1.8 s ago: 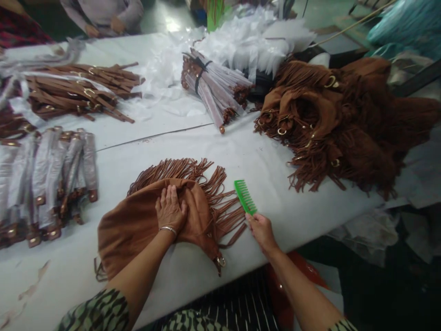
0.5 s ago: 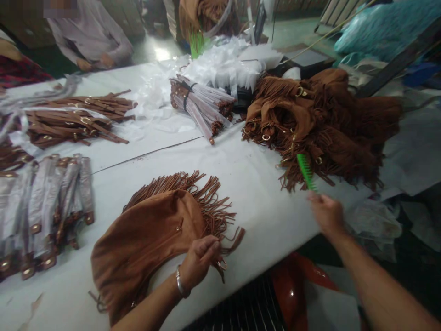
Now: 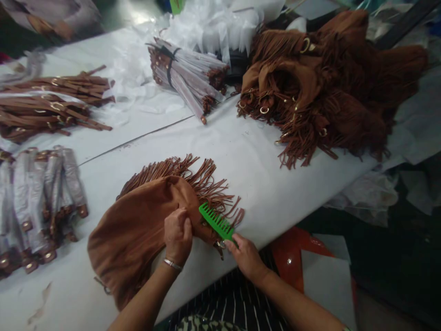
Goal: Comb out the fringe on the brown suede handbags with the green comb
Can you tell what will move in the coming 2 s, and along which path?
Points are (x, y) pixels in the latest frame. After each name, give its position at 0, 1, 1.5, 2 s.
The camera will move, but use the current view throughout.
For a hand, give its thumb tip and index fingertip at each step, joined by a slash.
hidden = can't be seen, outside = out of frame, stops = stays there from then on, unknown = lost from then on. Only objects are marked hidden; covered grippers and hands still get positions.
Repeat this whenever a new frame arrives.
green wide-tooth comb: (218, 224) (243, 184) (254, 191) (257, 167)
brown suede fringed handbag: (147, 225) (150, 215) (153, 210) (151, 218)
left hand: (188, 218)/(186, 209) (235, 208)/(224, 188) (229, 200)/(225, 195) (224, 235)/(222, 210)
right hand: (227, 241)/(230, 248) (256, 198)/(262, 201) (278, 207)/(272, 205) (264, 188)/(264, 194)

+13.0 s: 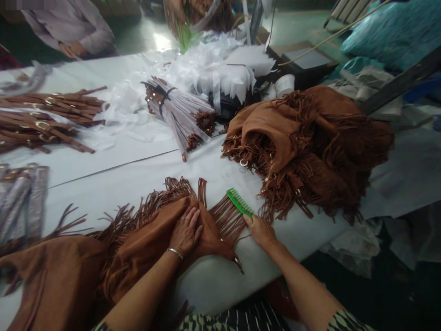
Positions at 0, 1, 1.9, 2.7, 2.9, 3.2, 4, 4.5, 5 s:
green wide-tooth comb: (240, 204) (218, 198) (203, 165) (224, 198) (218, 201) (209, 205) (179, 184) (196, 158) (194, 182)
brown suede fringed handbag: (162, 241) (158, 247) (168, 245) (168, 253) (164, 256) (173, 259) (170, 257) (165, 245) (164, 255)
left hand: (200, 227)/(199, 211) (200, 227)/(200, 212) (200, 232)/(201, 216) (201, 196)/(199, 193) (202, 200)/(200, 197) (190, 230)/(181, 212) (173, 255)/(170, 234) (180, 205)/(168, 194) (185, 234)/(185, 220)
right hand: (244, 219)/(249, 225) (230, 208)/(236, 221) (212, 166)/(221, 162) (233, 206)/(244, 210) unknown

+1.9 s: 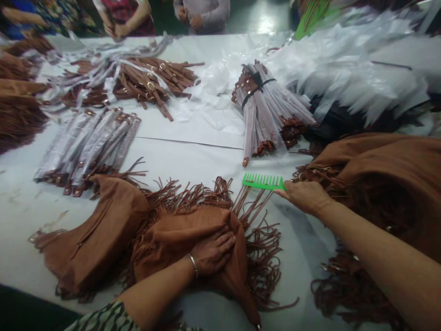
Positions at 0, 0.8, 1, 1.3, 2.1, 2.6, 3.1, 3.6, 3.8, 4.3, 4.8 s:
green wide-tooth comb: (265, 183) (286, 254) (276, 253) (262, 250) (228, 188) (261, 172) (243, 195) (247, 193) (251, 202) (235, 239) (278, 223)
brown suede fringed handbag: (193, 246) (189, 255) (185, 254) (193, 270) (189, 258) (193, 252) (187, 258) (185, 261) (187, 257) (187, 262) (187, 273)
left hand: (227, 257)/(236, 239) (248, 219)/(246, 213) (246, 224)/(243, 217) (220, 250)/(220, 225) (192, 257)/(199, 236) (222, 216)/(216, 197) (213, 249)/(220, 235) (221, 217)/(213, 198) (231, 211)/(232, 217) (220, 237)/(218, 221) (207, 254)/(214, 252)
right hand: (276, 192)/(289, 191) (300, 283)/(308, 291) unknown

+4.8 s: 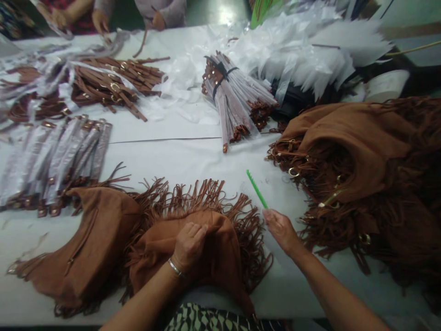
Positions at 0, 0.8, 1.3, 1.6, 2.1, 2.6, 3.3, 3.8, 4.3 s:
green wide-tooth comb: (258, 191) (250, 249) (227, 286) (250, 221) (229, 178) (209, 191) (222, 171) (254, 179) (275, 193)
brown suede fringed handbag: (187, 252) (197, 242) (218, 256) (213, 256) (210, 239) (212, 235) (215, 219) (232, 227) (232, 229)
left hand: (202, 232)/(208, 229) (167, 221)/(177, 216) (208, 226)/(212, 225) (209, 230)/(211, 219) (194, 215)/(191, 207) (199, 213)/(203, 207) (208, 192)/(191, 175) (218, 191)/(218, 191) (217, 197)/(211, 179)
right hand: (266, 209)/(268, 221) (248, 283)/(253, 290) (235, 311)/(237, 304) (253, 250)/(261, 227) (240, 187)/(246, 198) (218, 201)/(224, 204) (231, 183)/(241, 183) (266, 186)/(279, 182) (290, 209)/(292, 212)

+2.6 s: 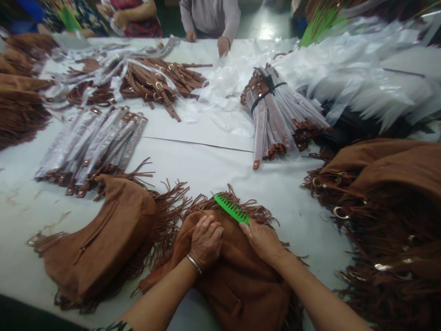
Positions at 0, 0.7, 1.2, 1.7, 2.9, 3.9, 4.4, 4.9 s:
green wide-tooth comb: (232, 210) (253, 192) (293, 212) (322, 240) (272, 205) (267, 234) (312, 303) (252, 312)
brown suede fringed handbag: (231, 267) (240, 250) (253, 260) (255, 265) (257, 246) (238, 263) (219, 276) (198, 289)
left hand: (220, 235)/(224, 228) (234, 213)/(220, 190) (242, 212)/(242, 212) (241, 220)/(239, 198) (270, 210)/(262, 205) (214, 262)/(220, 264) unknown
right hand: (241, 225)/(247, 229) (263, 210)/(273, 212) (311, 227)/(327, 225) (347, 271)/(343, 271) (299, 217)/(299, 220) (282, 261)/(282, 253) outside outside

